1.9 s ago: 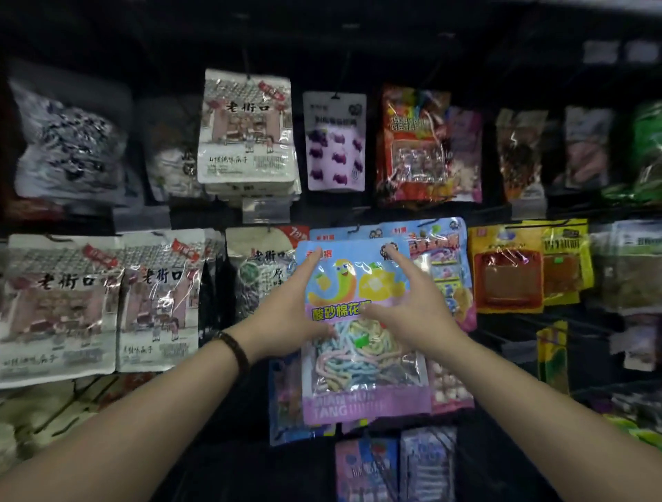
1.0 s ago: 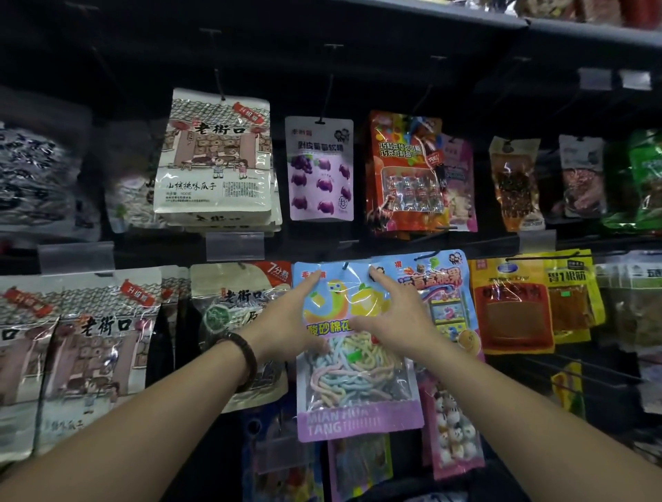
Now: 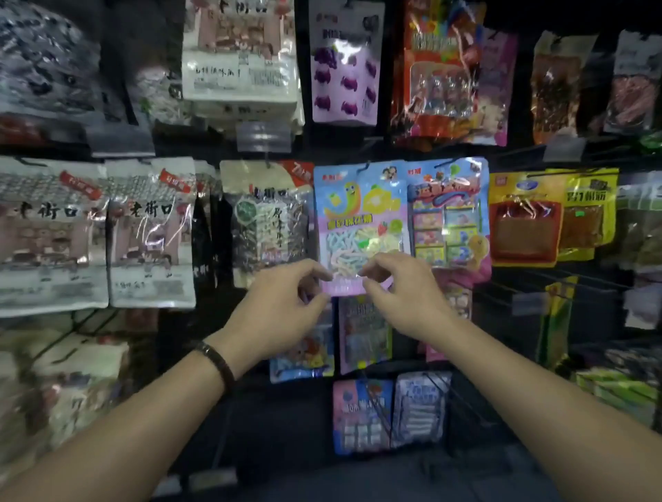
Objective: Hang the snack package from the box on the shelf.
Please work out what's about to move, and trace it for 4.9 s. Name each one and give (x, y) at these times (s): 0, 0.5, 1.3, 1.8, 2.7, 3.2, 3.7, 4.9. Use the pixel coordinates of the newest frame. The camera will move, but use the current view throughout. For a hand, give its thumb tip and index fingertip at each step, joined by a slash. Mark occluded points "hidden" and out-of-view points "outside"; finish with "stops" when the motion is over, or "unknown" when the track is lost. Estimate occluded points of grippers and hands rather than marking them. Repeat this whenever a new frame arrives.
blue and purple marshmallow rope bag: (363, 228) (364, 210) (364, 210) (364, 210) (364, 210) (364, 210) hidden hidden
blue and purple marshmallow rope bag: hidden outside outside outside outside (388, 341) (385, 230) (364, 229)
left hand: (328, 295)/(332, 283) outside outside outside outside (350, 306)/(349, 250) (367, 207)/(356, 146) (344, 280)/(347, 257)
right hand: (365, 279)/(361, 277) outside outside outside outside/(353, 477) (380, 309)/(409, 242) (387, 203)/(400, 147) (388, 277)/(388, 246)

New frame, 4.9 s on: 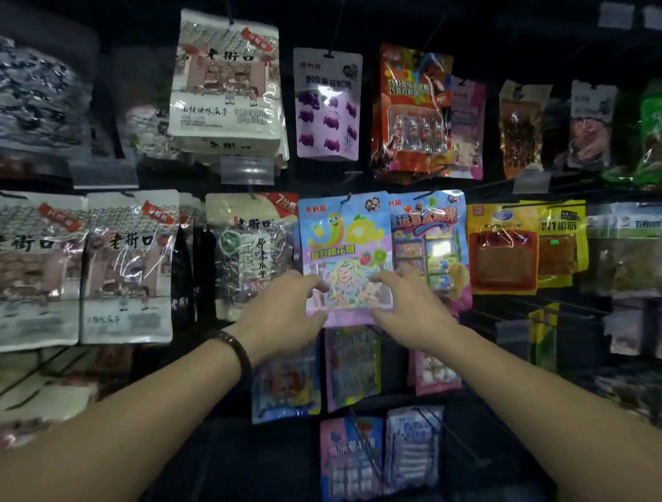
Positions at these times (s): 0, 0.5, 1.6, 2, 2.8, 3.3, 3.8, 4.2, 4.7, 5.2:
pink snowman marshmallow pack: hidden outside outside outside outside (466, 488) (511, 417) (513, 390) (486, 377) (468, 362)
left hand: (326, 311)/(329, 287) outside outside outside outside (422, 403)/(429, 412) (470, 358)/(474, 375) (477, 337)/(486, 349) (458, 331)/(460, 344) (446, 322)/(436, 327)
right hand: (372, 307)/(371, 275) outside outside outside outside (466, 443)/(482, 395) (504, 400)/(522, 366) (505, 382)/(528, 352) (479, 390)/(498, 358) (472, 396)/(484, 366)

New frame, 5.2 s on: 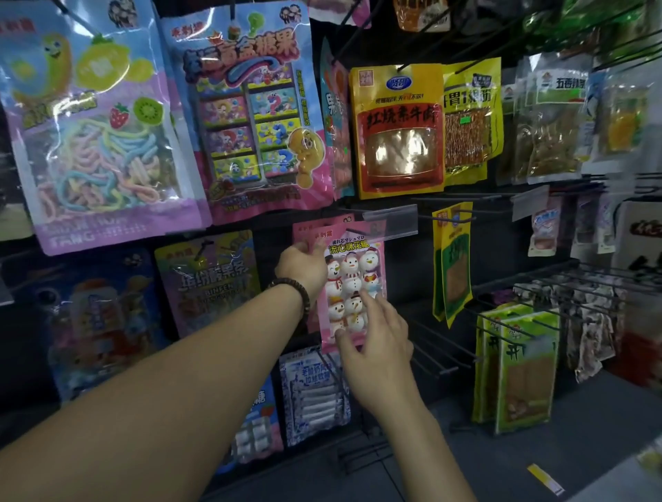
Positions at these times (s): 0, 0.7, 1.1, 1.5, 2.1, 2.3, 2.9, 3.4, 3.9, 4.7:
pink snowman marshmallow pack: hidden hidden hidden outside outside outside outside outside outside (335, 363)
left hand: (321, 235)/(314, 245) outside outside outside outside outside outside outside outside (316, 338)/(309, 273)
right hand: (341, 326)/(362, 284) outside/(222, 464) outside outside outside outside outside outside outside (360, 326)/(369, 280)

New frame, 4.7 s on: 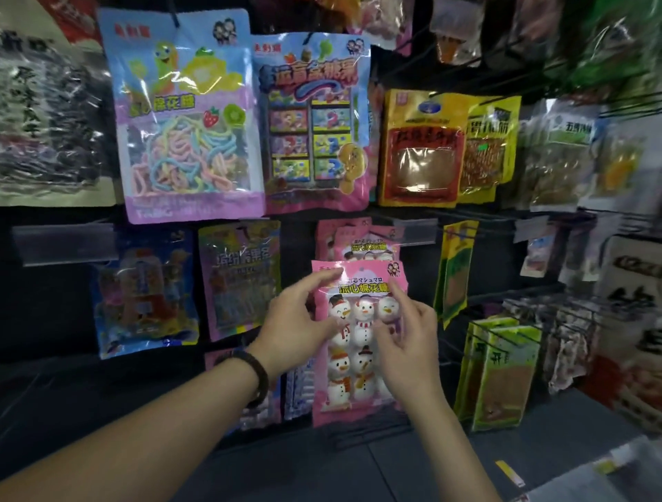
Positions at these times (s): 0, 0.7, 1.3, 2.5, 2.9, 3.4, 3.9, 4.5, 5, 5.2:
pink snowman marshmallow pack: (360, 342) (395, 299) (370, 288) (372, 273) stops
left hand: (342, 321)/(342, 266) (386, 283)/(381, 234) (360, 274)/(356, 230) outside outside outside outside outside outside outside
right hand: (380, 315)/(391, 278) (395, 295)/(416, 260) (369, 309)/(392, 273) outside outside outside outside outside outside outside

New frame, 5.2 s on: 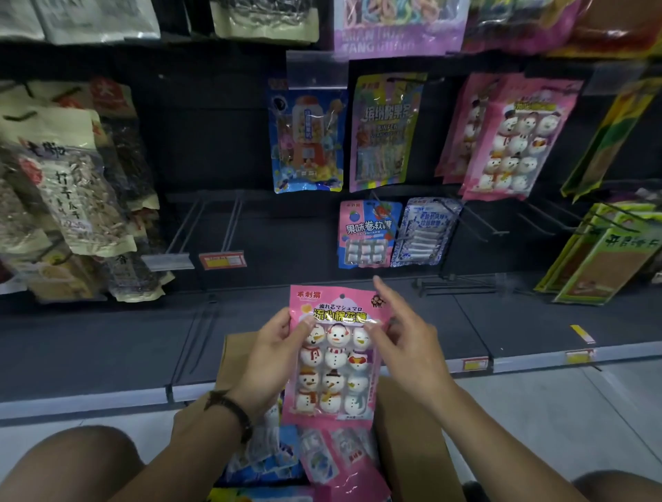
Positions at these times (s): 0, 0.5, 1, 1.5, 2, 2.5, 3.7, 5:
pink snowman marshmallow pack: (334, 357) (397, 307) (486, 216) (539, 175) (530, 164) (507, 156) (519, 145) (519, 145)
pink snowman marshmallow pack: (343, 464) (343, 464) hidden hidden hidden hidden (332, 459) (316, 389)
left hand: (308, 319)/(318, 317) (375, 267)/(352, 224) (483, 184)/(492, 135) (553, 141)/(577, 95) (548, 135)/(568, 87) (529, 133)/(538, 91) (288, 430)/(294, 417) (274, 411)/(281, 387)
right hand: (370, 323)/(380, 274) (434, 280)/(453, 235) (534, 179)/(546, 148) (575, 147)/(616, 116) (558, 143)/(590, 113) (530, 155)/(551, 121) (342, 420)/(340, 416) (345, 377)/(341, 374)

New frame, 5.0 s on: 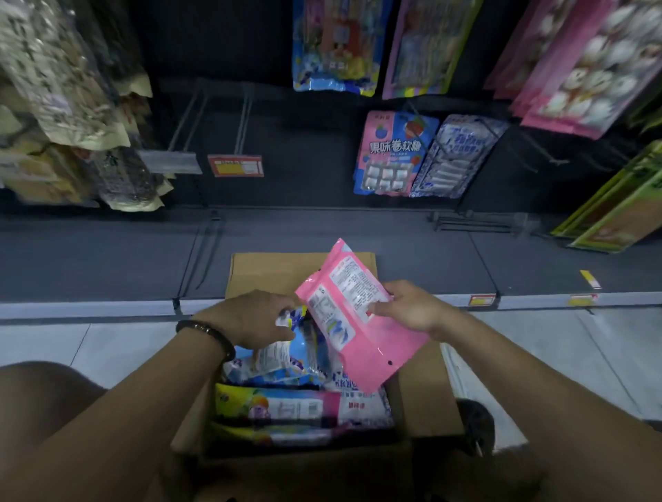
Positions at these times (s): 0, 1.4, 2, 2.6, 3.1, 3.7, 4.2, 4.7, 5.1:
pink snowman marshmallow pack: (362, 316) (395, 254) (506, 164) (581, 104) (570, 97) (571, 78) (581, 77) (581, 77) hidden
left hand: (294, 332)/(299, 309) (407, 173)/(417, 186) (602, 33)/(603, 53) outside outside (606, 23)/(605, 21) (431, 233)/(422, 233) (256, 333)/(256, 329) (228, 328)/(215, 328)
right hand: (369, 305)/(362, 302) (481, 210)/(491, 169) outside (661, 67)/outside (651, 52)/outside (594, 98)/(634, 59) (472, 174)/(474, 150) (328, 348)/(328, 358) (224, 349)/(246, 347)

